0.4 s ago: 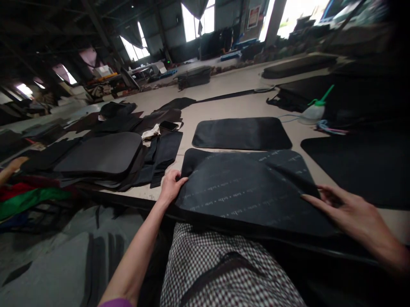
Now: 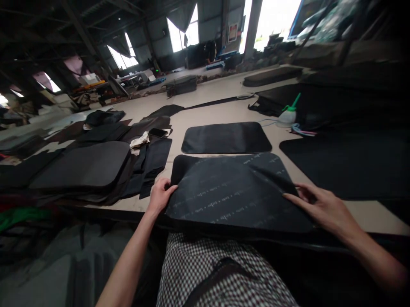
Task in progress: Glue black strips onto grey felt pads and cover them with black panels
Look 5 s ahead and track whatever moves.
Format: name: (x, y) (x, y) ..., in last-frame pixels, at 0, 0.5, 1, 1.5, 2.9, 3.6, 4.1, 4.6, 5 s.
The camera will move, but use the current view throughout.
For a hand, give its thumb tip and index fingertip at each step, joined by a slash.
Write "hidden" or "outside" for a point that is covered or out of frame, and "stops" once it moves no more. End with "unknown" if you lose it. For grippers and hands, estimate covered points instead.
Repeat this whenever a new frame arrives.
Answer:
left hand: (176, 185)/(172, 187) (176, 185)/(176, 174) (192, 174)/(189, 160) (203, 175)/(198, 162) (152, 228)/(157, 212) (172, 211)/(169, 204) (169, 211)/(171, 201) (169, 226)/(178, 217) (188, 203)/(186, 184)
right hand: (287, 196)/(292, 188) (289, 196)/(278, 185) (276, 172)/(272, 160) (248, 173)/(251, 159) stops

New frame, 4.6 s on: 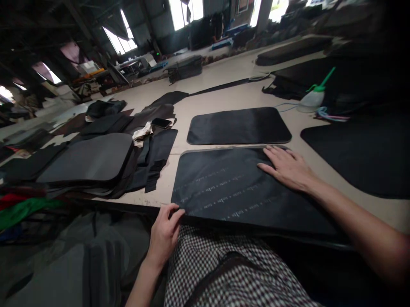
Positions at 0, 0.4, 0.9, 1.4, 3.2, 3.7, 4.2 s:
left hand: (175, 222)/(184, 213) (195, 199)/(193, 179) (200, 198)/(197, 180) (197, 217)/(202, 207) (187, 153)/(186, 152) (187, 153)/(186, 152) (190, 151)/(188, 140)
right hand: (260, 164)/(263, 150) (260, 164)/(261, 149) (293, 192)/(283, 172) (309, 234)/(293, 219) unknown

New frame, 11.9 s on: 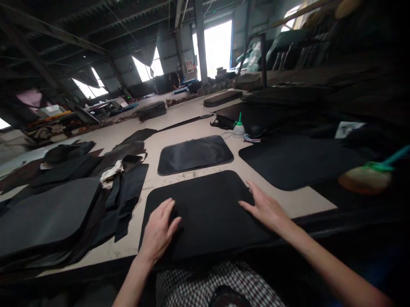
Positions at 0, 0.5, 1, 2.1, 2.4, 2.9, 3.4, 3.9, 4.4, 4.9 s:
plain black panel: (204, 217) (194, 206) stops
amber glue bottle with green nozzle: (365, 179) (365, 179) (389, 166) (162, 207) (153, 218) (156, 193) (171, 173) (239, 159) (271, 172) (300, 214)
left hand: (176, 219)/(174, 202) (197, 217)/(200, 199) (198, 217)/(201, 199) (195, 225)/(184, 202) (193, 224)/(188, 205) (193, 225)/(185, 204) (195, 224)/(187, 205) (196, 223)/(191, 205) (196, 223)/(191, 206) (193, 222)/(191, 207)
right hand: (241, 200)/(245, 180) (354, 184)/(406, 183) (379, 166)/(393, 158) (160, 215)/(162, 196) (152, 226)/(152, 208) (155, 198)/(153, 185) (168, 178)/(169, 168) (235, 163)/(238, 154) (265, 174)/(266, 163) (296, 219)/(292, 198)

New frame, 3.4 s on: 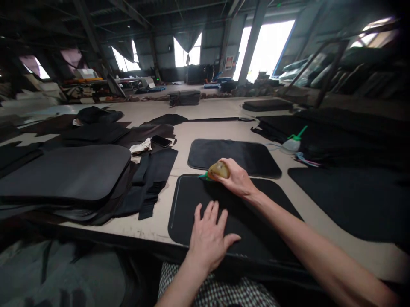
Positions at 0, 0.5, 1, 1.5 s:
amber glue bottle with green nozzle: (218, 171) (313, 181) (372, 214) outside
left hand: (241, 238)/(228, 211) (238, 236)/(232, 212) (237, 236)/(232, 213) (233, 234)/(230, 214)
right hand: (214, 175)/(217, 164) (306, 184)/(312, 174) (362, 213)/(363, 199) outside

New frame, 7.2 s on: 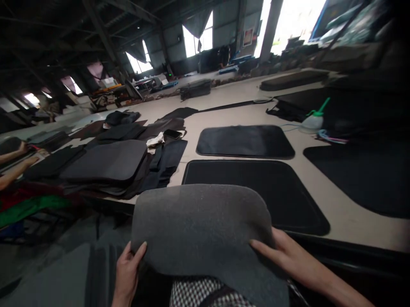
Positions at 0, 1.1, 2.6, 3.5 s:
grey felt pad: (204, 232) (243, 186) (244, 189) (246, 190)
left hand: (146, 244)/(143, 237) (194, 180)/(188, 177) (195, 184)/(188, 180) (192, 187)/(188, 185)
right hand: (252, 240)/(243, 228) (301, 190)/(297, 174) (302, 195)/(296, 182) (294, 201)/(297, 188)

